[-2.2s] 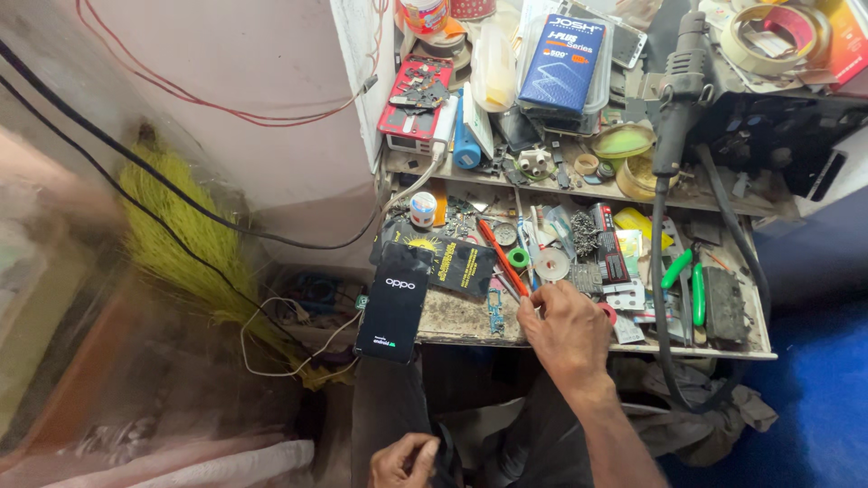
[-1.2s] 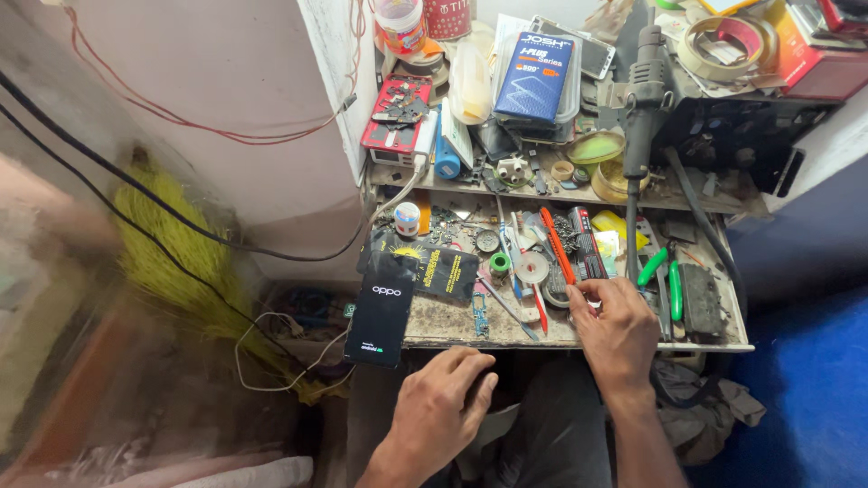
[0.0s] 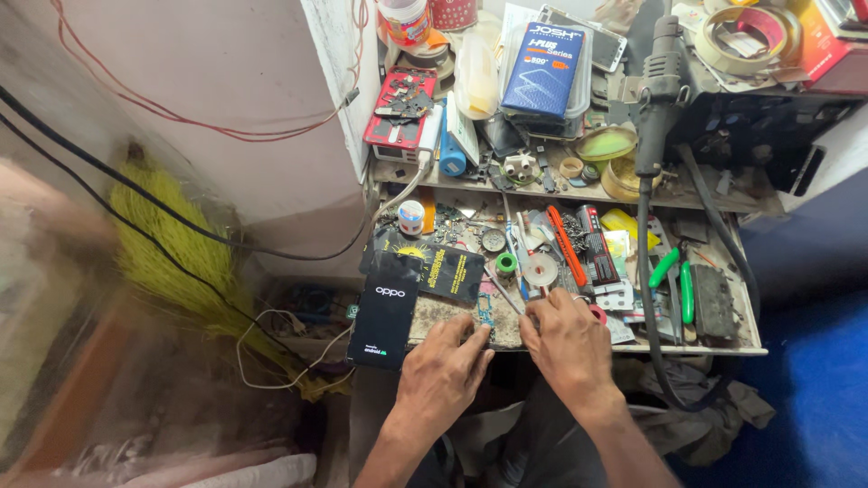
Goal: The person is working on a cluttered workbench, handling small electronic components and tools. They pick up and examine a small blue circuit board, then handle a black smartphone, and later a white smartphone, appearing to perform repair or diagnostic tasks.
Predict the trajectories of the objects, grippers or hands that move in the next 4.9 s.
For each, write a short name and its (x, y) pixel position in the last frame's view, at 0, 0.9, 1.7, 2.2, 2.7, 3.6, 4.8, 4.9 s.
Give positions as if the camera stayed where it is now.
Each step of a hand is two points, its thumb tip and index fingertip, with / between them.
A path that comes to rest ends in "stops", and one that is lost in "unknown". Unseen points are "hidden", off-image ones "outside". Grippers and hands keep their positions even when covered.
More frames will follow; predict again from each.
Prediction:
metal tweezers: (506, 293) (506, 293) (511, 287) (557, 261) (611, 290) (596, 285) hidden hidden
left hand: (490, 354)/(486, 327) (487, 353)/(483, 330) (487, 348)/(479, 331) (485, 345)/(478, 331) (528, 322)/(516, 299) (563, 337)/(537, 327) (498, 346)/(481, 333) (502, 340)/(479, 341)
right hand: (522, 320)/(533, 313) (531, 330)/(538, 322) (534, 307)/(548, 310) (595, 278)/(607, 284) (672, 322)/(680, 334) (628, 326)/(642, 341) (554, 346)/(562, 338) (547, 351)/(554, 341)

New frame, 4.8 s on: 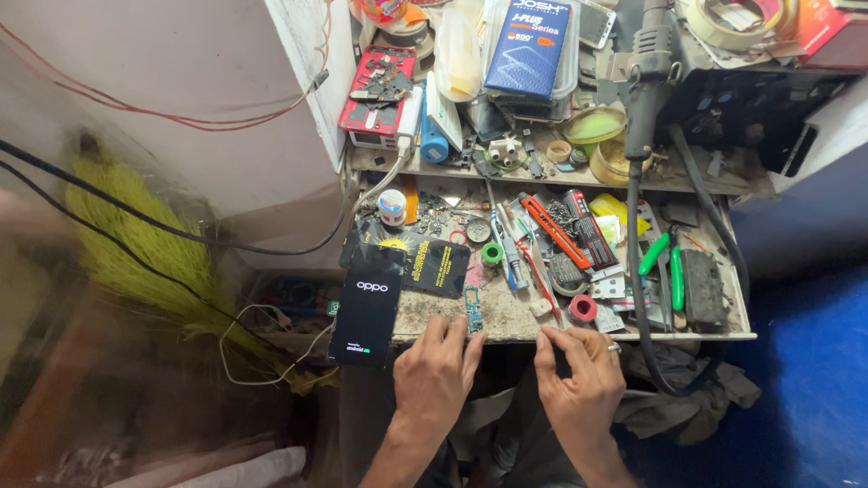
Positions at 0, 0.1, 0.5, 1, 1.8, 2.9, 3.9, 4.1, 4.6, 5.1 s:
small blue circuit board: (473, 310) (473, 310) (478, 303) (475, 303) (496, 322) (493, 322) stops
left hand: (483, 337)/(465, 324) (488, 330)/(464, 332) (483, 322)/(463, 324) (479, 323)/(461, 315) (481, 331)/(487, 340) (481, 332)/(486, 338) (481, 335)/(486, 340) (482, 335)/(485, 340) (497, 350)/(496, 337) (490, 344)/(485, 336)
right hand: (541, 336)/(549, 328) (534, 341)/(541, 331) (526, 343)/(532, 330) (521, 345)/(526, 333) (501, 354)/(505, 323) (495, 355)/(503, 327) (496, 354)/(500, 334) (495, 357)/(501, 335) (519, 341)/(507, 339) (508, 348)/(494, 355)

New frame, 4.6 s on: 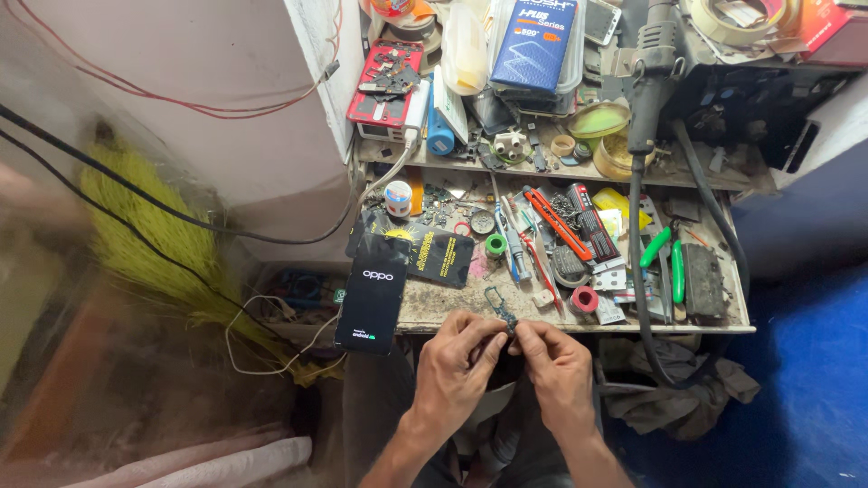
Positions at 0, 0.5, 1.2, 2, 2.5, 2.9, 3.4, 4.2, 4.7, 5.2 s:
small blue circuit board: (500, 309) (494, 312) (504, 308) (488, 292) (488, 293) (487, 291) (484, 291) (487, 298) (482, 290) (481, 285)
left hand: (502, 337)/(501, 324) (495, 331)/(490, 324) (498, 338)/(492, 324) (481, 316)/(475, 312) (481, 315)/(473, 313) (481, 313)/(474, 313) (480, 310)/(472, 314) (483, 315)/(474, 324) (480, 311)/(473, 321) (483, 311)/(471, 316)
right hand: (524, 330)/(512, 329) (512, 337)/(498, 344) (514, 332)/(504, 342) (531, 322)/(532, 314) (525, 324)/(525, 312) (521, 323)/(524, 311) (497, 331)/(510, 303) (541, 334)/(553, 338) (533, 323)/(542, 317) (547, 302)/(554, 291)

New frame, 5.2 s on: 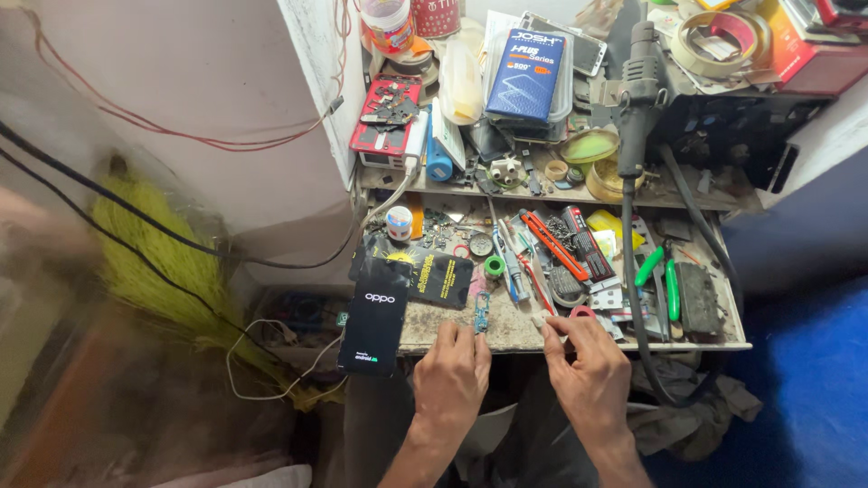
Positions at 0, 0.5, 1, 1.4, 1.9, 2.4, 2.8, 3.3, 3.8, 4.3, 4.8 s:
left hand: (484, 338)/(473, 343) (505, 292)/(497, 295) (506, 287)/(493, 292) (521, 302)/(516, 306) (506, 305)/(517, 312) (513, 427)/(514, 416) (490, 440)/(488, 436) (493, 388)/(490, 371) (494, 342)/(485, 330) stops
right hand: (546, 328)/(552, 317) (560, 332)/(564, 319) (561, 334)/(565, 321) (524, 322)/(531, 309) (514, 313)/(525, 309) (485, 183)/(489, 180) (463, 174)/(469, 168) (568, 226)/(573, 230) (615, 337)/(618, 324) (537, 307)/(544, 305) (534, 298)/(549, 302)

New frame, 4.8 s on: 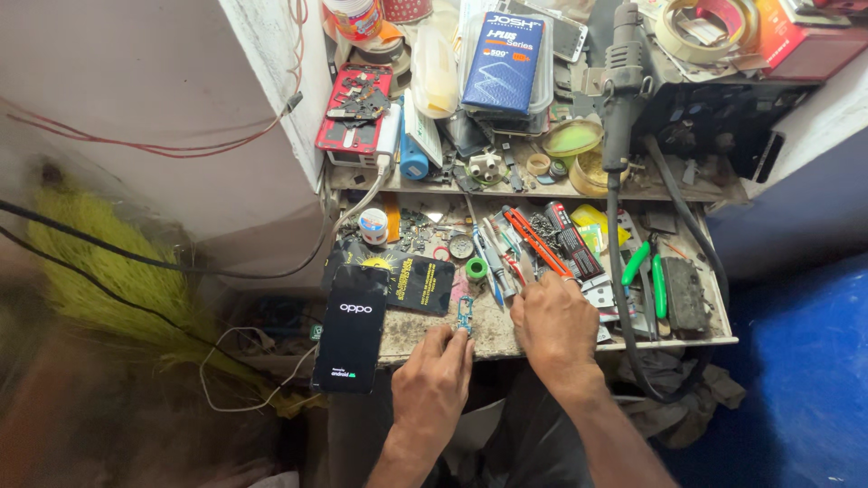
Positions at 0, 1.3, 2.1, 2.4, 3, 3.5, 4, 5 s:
red screwdriver: (519, 277) (514, 275) (510, 279) (513, 283) (516, 304) stops
left hand: (473, 345)/(463, 331) (471, 345)/(464, 334) (468, 345)/(461, 335) (469, 344)/(461, 337) (467, 341)/(455, 337) (383, 365)/(346, 340) (391, 339)/(312, 294) (385, 333)/(310, 297)
right hand: (513, 298)/(529, 302) (503, 301)/(524, 299) (498, 307)/(520, 305) (498, 298)/(523, 302) (494, 355)/(507, 350) (443, 307)/(447, 273) (420, 312)/(417, 256) (412, 318)/(409, 250)

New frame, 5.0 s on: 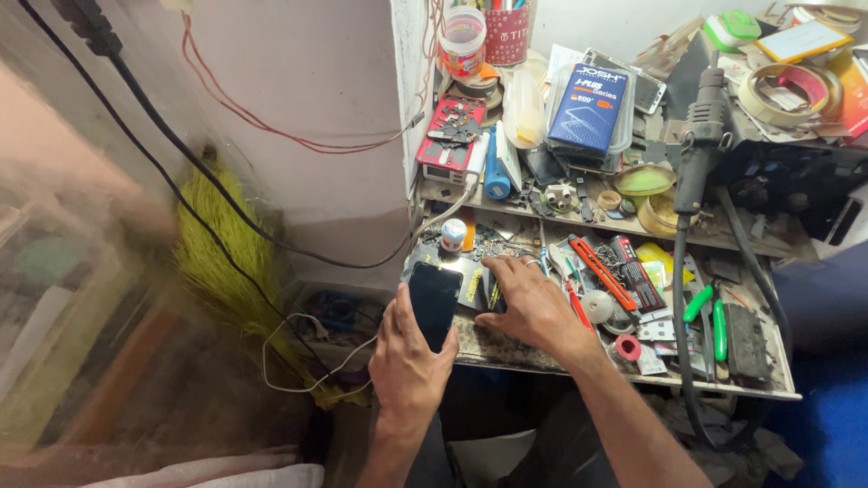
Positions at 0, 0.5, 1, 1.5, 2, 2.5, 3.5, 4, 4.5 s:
black Oppo smartphone: (429, 314) (424, 319) (423, 323) (423, 324) (418, 325) (417, 331) (424, 352) (432, 361) (435, 358)
left hand: (453, 330)/(398, 283) (449, 335)/(391, 287) (448, 340)/(386, 290) (449, 340)/(386, 291) (441, 347)/(378, 298) (439, 356)/(376, 308) (383, 345)/(444, 322) (411, 376)/(446, 328) (454, 381)/(420, 313)
right hand: (479, 321)/(486, 258) (456, 338)/(463, 322) (452, 328)/(456, 302) (456, 321)/(457, 295) (451, 310)/(454, 288) (451, 315)/(448, 294) (487, 300)/(483, 281) (476, 321)/(467, 303) (476, 320)/(464, 298)

